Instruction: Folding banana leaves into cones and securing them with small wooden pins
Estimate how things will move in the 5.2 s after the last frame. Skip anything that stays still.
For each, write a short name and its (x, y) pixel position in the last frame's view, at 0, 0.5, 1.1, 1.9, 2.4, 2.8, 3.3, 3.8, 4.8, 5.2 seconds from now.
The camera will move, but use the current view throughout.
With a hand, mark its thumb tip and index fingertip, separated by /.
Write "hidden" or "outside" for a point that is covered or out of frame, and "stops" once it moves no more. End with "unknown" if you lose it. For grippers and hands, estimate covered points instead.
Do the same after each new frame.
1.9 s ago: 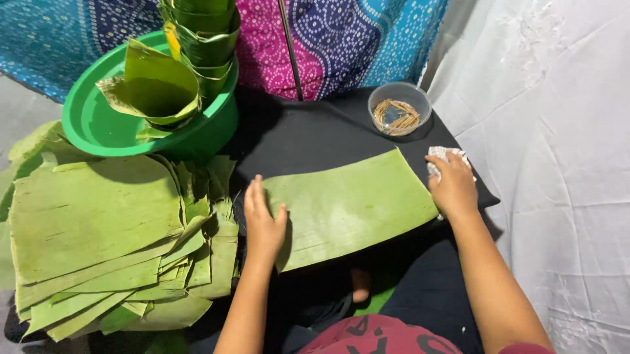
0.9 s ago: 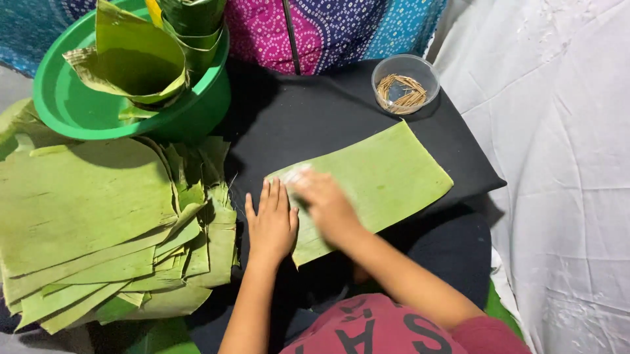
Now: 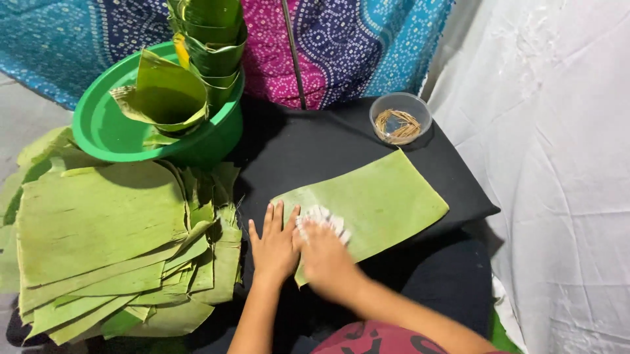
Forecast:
banana leaf sheet: (362, 209) (362, 209) (340, 228) (338, 252) (361, 294) (334, 249) (319, 227) hidden (340, 259) (316, 207)
white checkered cloth: (321, 222) (436, 193) (445, 176) stops
left hand: (300, 233)/(295, 207) (304, 228)/(298, 206) (290, 268)/(298, 250) (337, 259)/(340, 241) (329, 267)/(333, 247) (314, 231)/(310, 196) (292, 247)/(296, 213) (305, 276)/(311, 278) (314, 268)/(305, 219) (309, 257)/(306, 221)
right hand: (303, 256)/(299, 231) (426, 207)/(418, 183) (401, 260)/(391, 209) (408, 228)/(403, 201) (385, 334)/(376, 313) (345, 201)/(337, 191) (366, 220)/(351, 215) (371, 228)/(363, 198) (377, 226)/(360, 211) (403, 205)/(403, 173)

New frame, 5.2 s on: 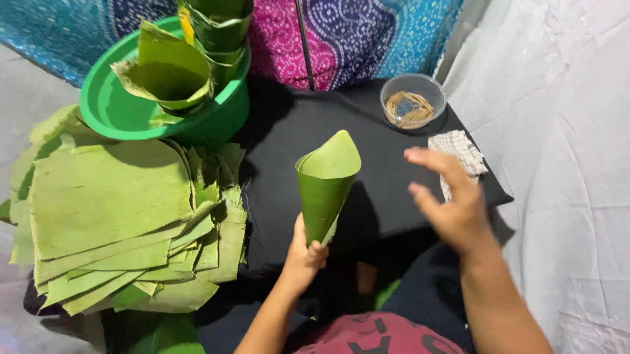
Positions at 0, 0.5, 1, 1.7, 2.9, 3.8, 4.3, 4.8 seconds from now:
banana leaf sheet: (326, 192) (354, 193) (375, 177) (365, 136) (324, 205) (307, 217) (303, 195) (219, 118)
left hand: (317, 244)/(314, 208) (357, 241)/(343, 216) (386, 218)/(394, 195) (372, 158)/(367, 144) (346, 213)/(340, 199) (326, 234)/(310, 199) (294, 234)/(220, 213) (227, 123)/(162, 95)
right hand: (414, 192)/(415, 160) (361, 237)/(356, 219) (397, 213)/(390, 198) (419, 89)/(421, 93) (355, 212)/(356, 214) (333, 226)/(339, 194) (326, 233)/(327, 202) (238, 133)/(225, 83)

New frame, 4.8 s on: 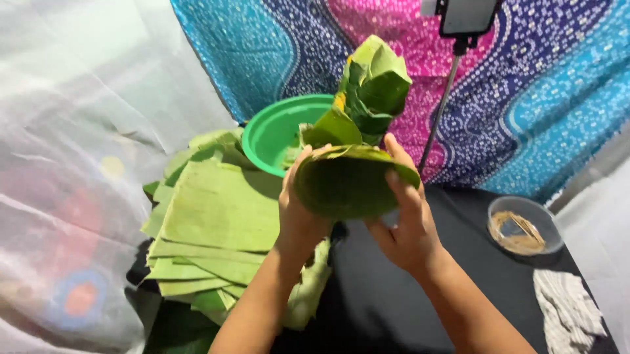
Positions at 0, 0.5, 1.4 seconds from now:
banana leaf sheet: (352, 184) (333, 140) (313, 126)
left hand: (345, 185)/(312, 151) (332, 185)/(289, 125) (205, 280)/(208, 264)
right hand: (363, 202)/(386, 168) (330, 179)/(349, 136) (249, 272)/(238, 255)

